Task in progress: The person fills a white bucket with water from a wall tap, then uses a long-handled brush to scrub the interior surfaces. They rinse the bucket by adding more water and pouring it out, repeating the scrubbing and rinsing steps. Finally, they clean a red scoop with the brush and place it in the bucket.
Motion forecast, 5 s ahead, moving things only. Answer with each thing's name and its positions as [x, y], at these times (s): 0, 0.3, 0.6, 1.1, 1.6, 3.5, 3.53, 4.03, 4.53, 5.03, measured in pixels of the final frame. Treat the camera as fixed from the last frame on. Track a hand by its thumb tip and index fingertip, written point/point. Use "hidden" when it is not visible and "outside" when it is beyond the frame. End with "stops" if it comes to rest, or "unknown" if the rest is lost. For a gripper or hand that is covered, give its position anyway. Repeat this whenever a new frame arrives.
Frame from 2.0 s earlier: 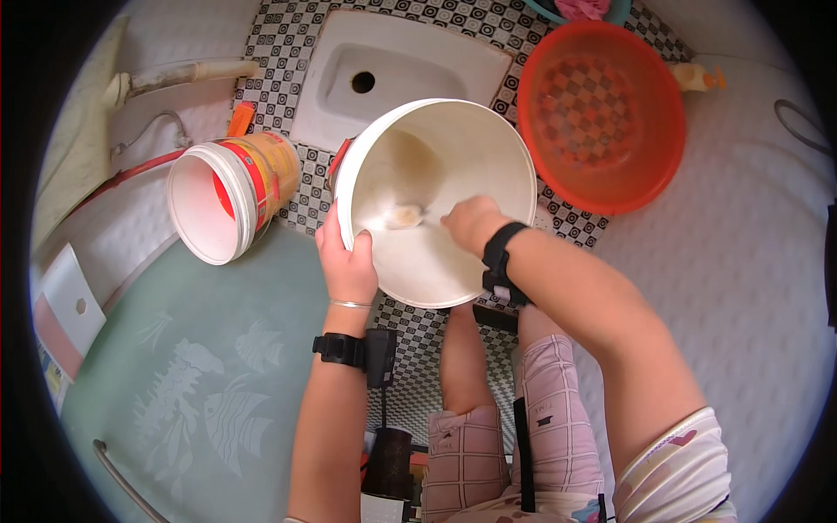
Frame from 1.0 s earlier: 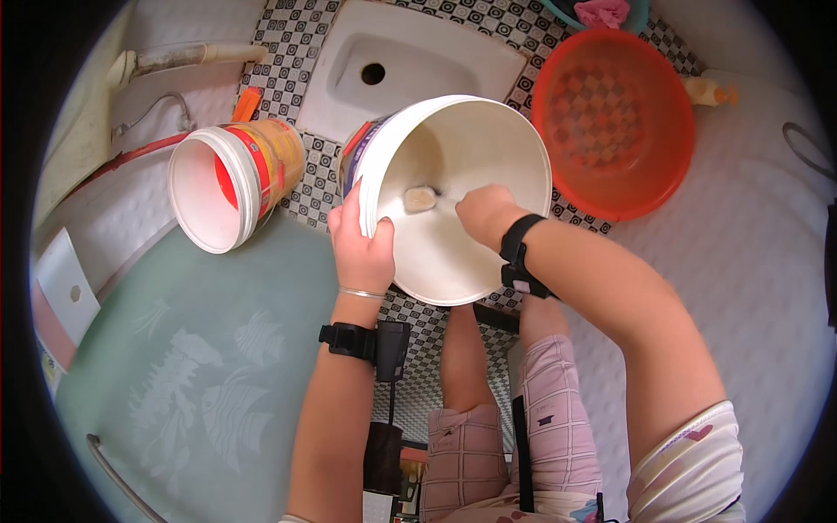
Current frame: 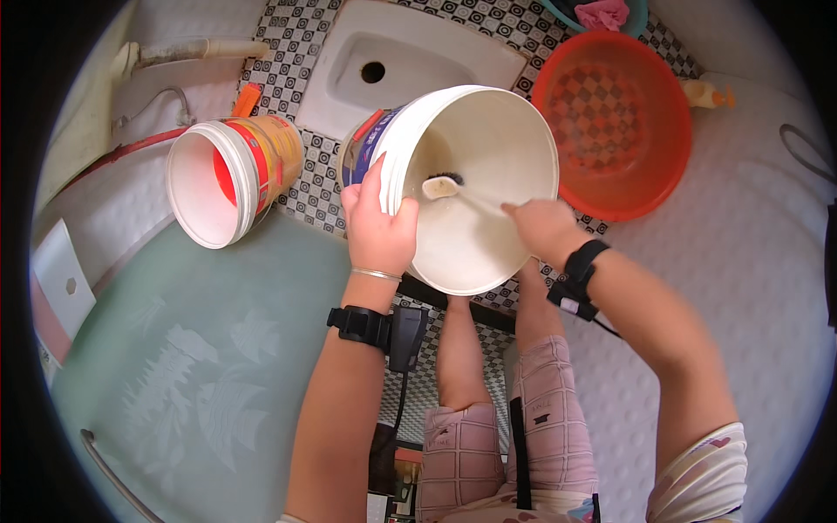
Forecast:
long-handled white brush: [484, 201] [496, 175] [499, 151] [493, 195] [485, 146] [515, 196] [509, 176] [444, 225] [465, 175] [424, 207]
left hand: [403, 203]/[381, 157] [410, 200]/[387, 153] [415, 199]/[391, 150] [416, 200]/[392, 153] [409, 202]/[389, 154] [401, 205]/[377, 160] [401, 206]/[377, 161] [396, 206]/[376, 162] [378, 210]/[363, 169] [382, 210]/[367, 167]
right hand: [526, 217]/[510, 205] [541, 201]/[522, 177] [549, 198]/[526, 176] [542, 199]/[516, 181] [529, 177]/[504, 159] [563, 226]/[544, 209] [558, 202]/[538, 186] [470, 237]/[458, 228] [486, 200]/[483, 195] [453, 222]/[440, 216]

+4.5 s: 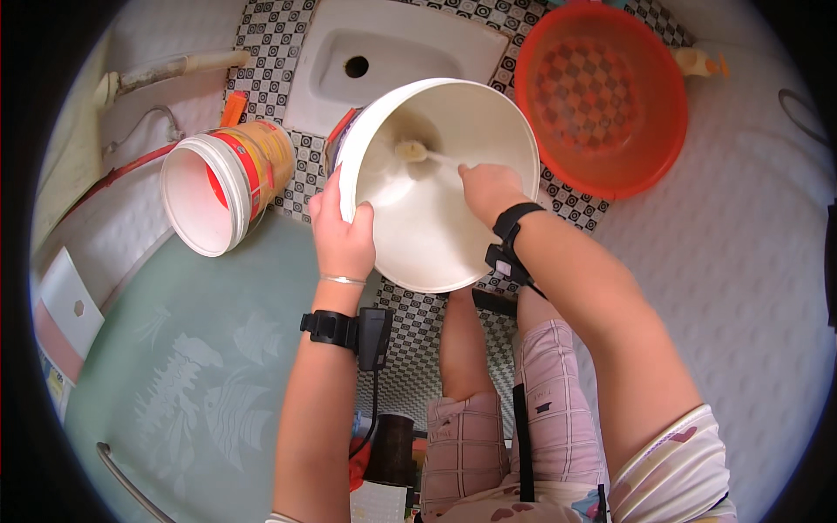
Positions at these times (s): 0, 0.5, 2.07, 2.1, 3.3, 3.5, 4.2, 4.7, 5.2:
long-handled white brush: [451, 162] [411, 198] [439, 165] [438, 176] [428, 201] [425, 174] [519, 221] [549, 163] [527, 132]
left hand: [359, 206]/[341, 167] [363, 206]/[345, 164] [375, 172]/[351, 132] [373, 171]/[349, 132] [364, 193]/[340, 154] [376, 198]/[356, 151] [412, 189]/[387, 141] [407, 182]/[382, 135] [398, 176]/[371, 132]
right hand: [474, 186]/[471, 180] [441, 211]/[428, 206] [462, 181]/[462, 179] [464, 190]/[462, 187] [448, 214]/[445, 209] [445, 191]/[444, 189] [586, 246]/[567, 229] [633, 216]/[603, 189] [610, 193]/[589, 177]

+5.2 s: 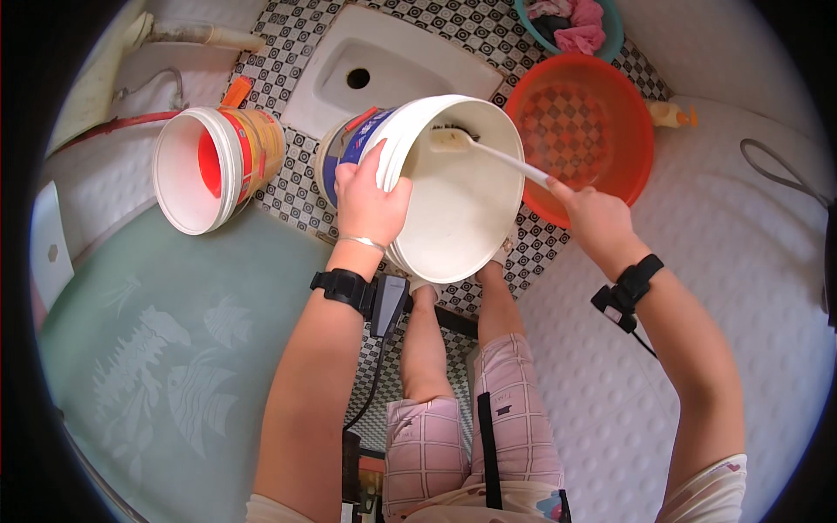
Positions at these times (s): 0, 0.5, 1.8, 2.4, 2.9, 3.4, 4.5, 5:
white bucket with blue label: [424, 182] [423, 179] [422, 182] [355, 205] [345, 195] [346, 182] [321, 185] [484, 91]
long-handled white brush: [510, 162] [541, 208] [482, 217] [404, 244] [472, 190] [507, 178] [523, 180] [569, 154]
left hand: [397, 182]/[380, 140] [409, 176]/[392, 135] [398, 177]/[380, 138] [355, 210]/[328, 179] [393, 193]/[347, 163] [385, 139]/[328, 140] [388, 157]/[300, 140] [425, 171]/[346, 124]
right hand: [575, 220]/[557, 206] [603, 264]/[584, 239] [536, 256]/[522, 234] [459, 248]/[438, 240] [541, 238]/[524, 212] [551, 243]/[545, 214] [571, 259]/[562, 222] [611, 231]/[599, 197]

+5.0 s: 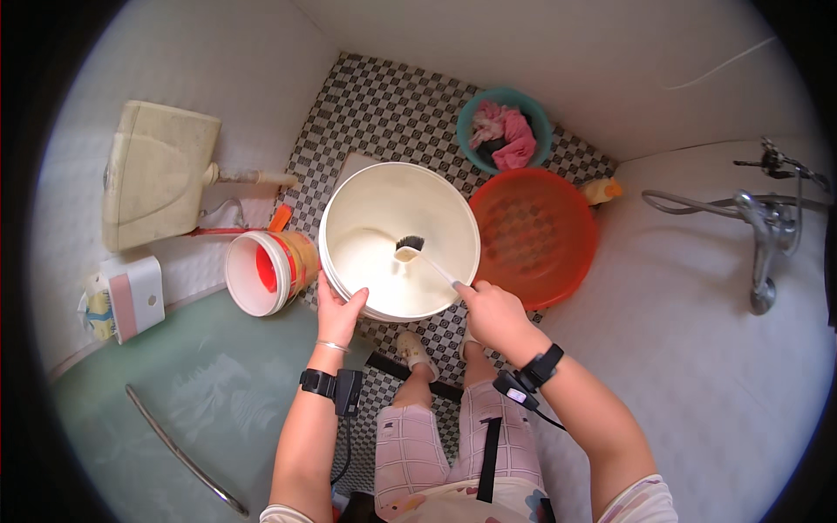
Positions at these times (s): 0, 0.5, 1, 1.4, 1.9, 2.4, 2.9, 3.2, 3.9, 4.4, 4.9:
white bucket with blue label: [399, 242] [536, 230] [636, 213] [642, 197] [634, 206] [643, 202] [643, 209] [651, 221] [642, 236] [630, 224] [653, 212]
long-handled white brush: [441, 271] [547, 271] [645, 279] [660, 267] [656, 248] [666, 245] [667, 244] [682, 257] [677, 252] [667, 226] [683, 221]
chrome tap lever: [751, 209] [751, 209] [765, 185] [784, 191] [783, 198] [783, 198] [783, 198] [783, 198] [777, 197] [774, 201] [767, 197]
left hand: [365, 291]/[336, 266] [461, 280]/[425, 222] [604, 240]/[551, 166] [630, 228]/[571, 161] [625, 236]/[571, 165] [638, 239]/[583, 167] [624, 242]/[574, 175] [640, 250]/[583, 189] [646, 258]/[588, 188] [636, 242]/[570, 189] [645, 240]/[583, 177]
right hand: [476, 310]/[468, 291] [560, 303]/[573, 282] [784, 183]/[781, 160] [780, 201]/[784, 188] [687, 183]/[682, 180] [683, 179]/[679, 179] [701, 190]/[692, 185] [754, 220]/[753, 219] [791, 209]/[797, 172] [784, 214]/[802, 189] [771, 212]/[794, 184]

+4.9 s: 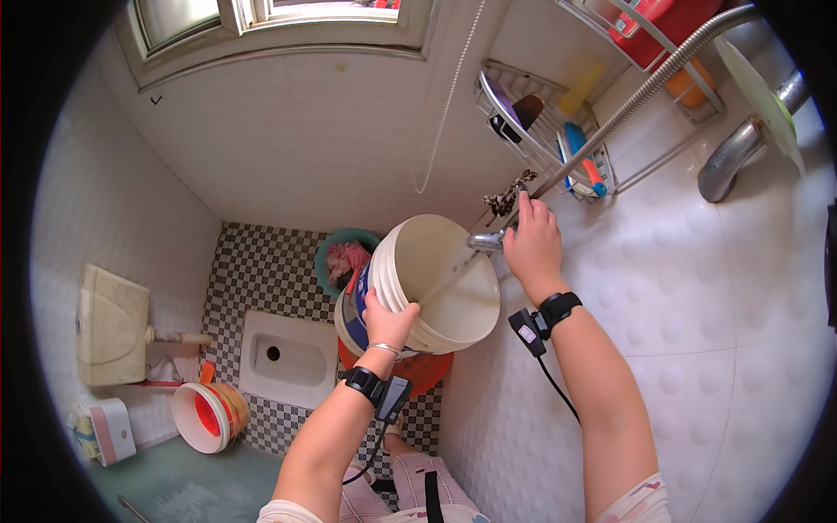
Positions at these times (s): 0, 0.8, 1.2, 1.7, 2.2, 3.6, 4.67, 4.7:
white bucket with blue label: [420, 286] [319, 402] [295, 427] [292, 429] [293, 430] [293, 437] stops
long-handled white brush: [446, 280] [352, 391] [300, 418] [311, 434] [305, 423] [328, 433] [323, 413] [317, 412]
left hand: [415, 306]/[368, 287] [300, 433]/[275, 406] [287, 453]/[265, 437] [276, 450]/[259, 433] [274, 450]/[257, 432] [289, 456]/[269, 436] [297, 454]/[276, 433] [296, 453]/[276, 432]
right hand: [511, 230]/[523, 195] [379, 386]/[375, 383] [315, 427]/[310, 420] [322, 439]/[324, 438] [317, 434]/[318, 434] [350, 438]/[347, 435] [353, 418]/[347, 416] [345, 416]/[336, 413]

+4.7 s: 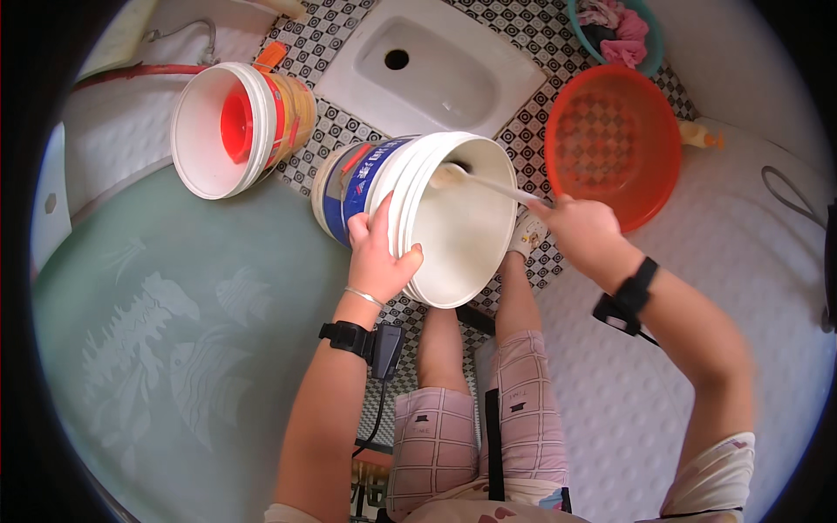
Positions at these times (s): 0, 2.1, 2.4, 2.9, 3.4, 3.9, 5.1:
white bucket with blue label: [417, 214] [414, 206] [411, 208] [412, 196] [414, 204] [417, 199] [401, 176]
long-handled white brush: [500, 188] [495, 163] [514, 203] [524, 183] [518, 219] [452, 202] [450, 218]
left hand: [411, 251]/[386, 193] [396, 224]/[371, 173] [403, 218]/[381, 169] [416, 206]/[388, 158] [413, 211]/[391, 160] [395, 210]/[371, 161] [343, 199]/[295, 193]
right hand: [560, 230]/[537, 211] [575, 217]/[546, 199] [585, 242]/[557, 222] [601, 234]/[574, 209] [585, 240]/[561, 224] [489, 217]/[470, 206] [510, 247]/[486, 223]

